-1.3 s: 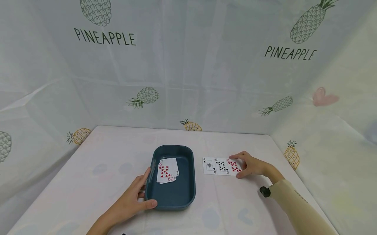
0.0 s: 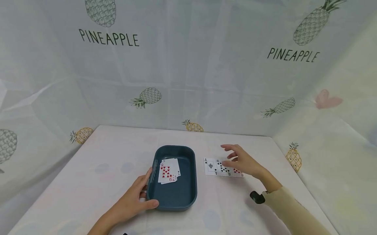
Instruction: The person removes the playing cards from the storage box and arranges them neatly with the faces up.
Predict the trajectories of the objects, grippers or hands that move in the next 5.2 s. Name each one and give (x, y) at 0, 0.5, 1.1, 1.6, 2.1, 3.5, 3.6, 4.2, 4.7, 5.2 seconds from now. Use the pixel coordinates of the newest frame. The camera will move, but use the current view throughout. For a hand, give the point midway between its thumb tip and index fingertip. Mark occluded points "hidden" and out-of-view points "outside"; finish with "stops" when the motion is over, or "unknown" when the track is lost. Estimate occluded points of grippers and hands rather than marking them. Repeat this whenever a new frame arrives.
nine of hearts playing card: (166, 172) (166, 172) (166, 172) (166, 172) (165, 173) (167, 170) (169, 168) (186, 163) (219, 166) (243, 165)
right hand: (223, 157) (183, 156) (166, 166) (163, 171) (164, 175) (166, 171) (168, 170) (186, 165) (220, 168) (244, 167)

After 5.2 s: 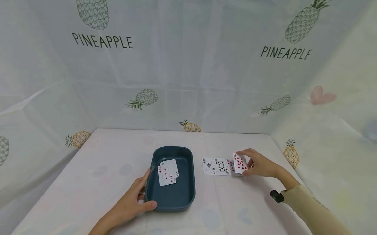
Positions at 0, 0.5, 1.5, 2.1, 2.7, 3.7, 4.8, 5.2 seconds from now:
nine of hearts playing card: (240, 163) (248, 167) stops
right hand: (242, 166) (250, 169) (250, 171) (250, 171) (249, 171) (249, 166) (180, 156) (168, 165)

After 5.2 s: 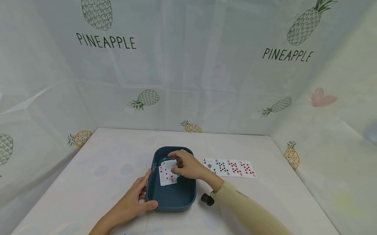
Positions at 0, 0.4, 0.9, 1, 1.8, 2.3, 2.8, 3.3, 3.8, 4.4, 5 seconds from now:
five of diamonds playing card: (167, 175) (167, 175) (166, 174) (166, 174) (167, 176) (167, 176) (167, 175) (174, 170) (199, 163) (236, 163) (258, 168)
right hand: (170, 164) (165, 170) (164, 176) (164, 176) (165, 178) (164, 177) (164, 177) (172, 172) (198, 164) (236, 165) (261, 171)

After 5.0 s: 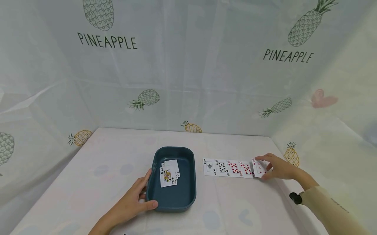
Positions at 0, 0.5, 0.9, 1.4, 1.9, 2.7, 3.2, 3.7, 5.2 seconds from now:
right hand: (261, 171) (263, 174) (262, 174) (263, 173) (262, 173) (251, 164) (217, 159) (184, 163) (166, 177)

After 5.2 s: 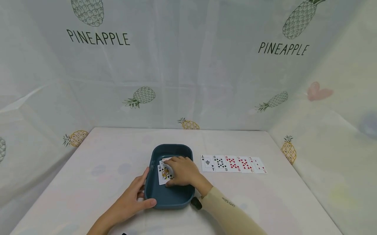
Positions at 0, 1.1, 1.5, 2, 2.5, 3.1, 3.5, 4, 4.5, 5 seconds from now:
queen of spades playing card: (166, 173) (166, 174) (166, 173) (166, 171) (167, 168) (183, 166) (201, 171) (209, 179) (211, 181) (211, 183)
right hand: (164, 175) (164, 175) (164, 175) (163, 173) (165, 170) (182, 168) (201, 174) (209, 182) (211, 184) (211, 185)

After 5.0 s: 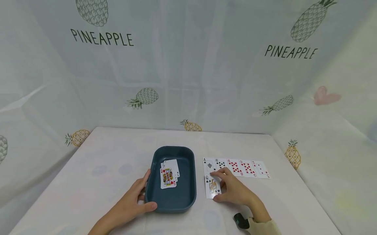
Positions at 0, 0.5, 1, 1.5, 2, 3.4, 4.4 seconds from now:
right hand: (213, 189) (212, 189) (212, 189) (213, 190) (213, 189) (178, 169) (163, 178)

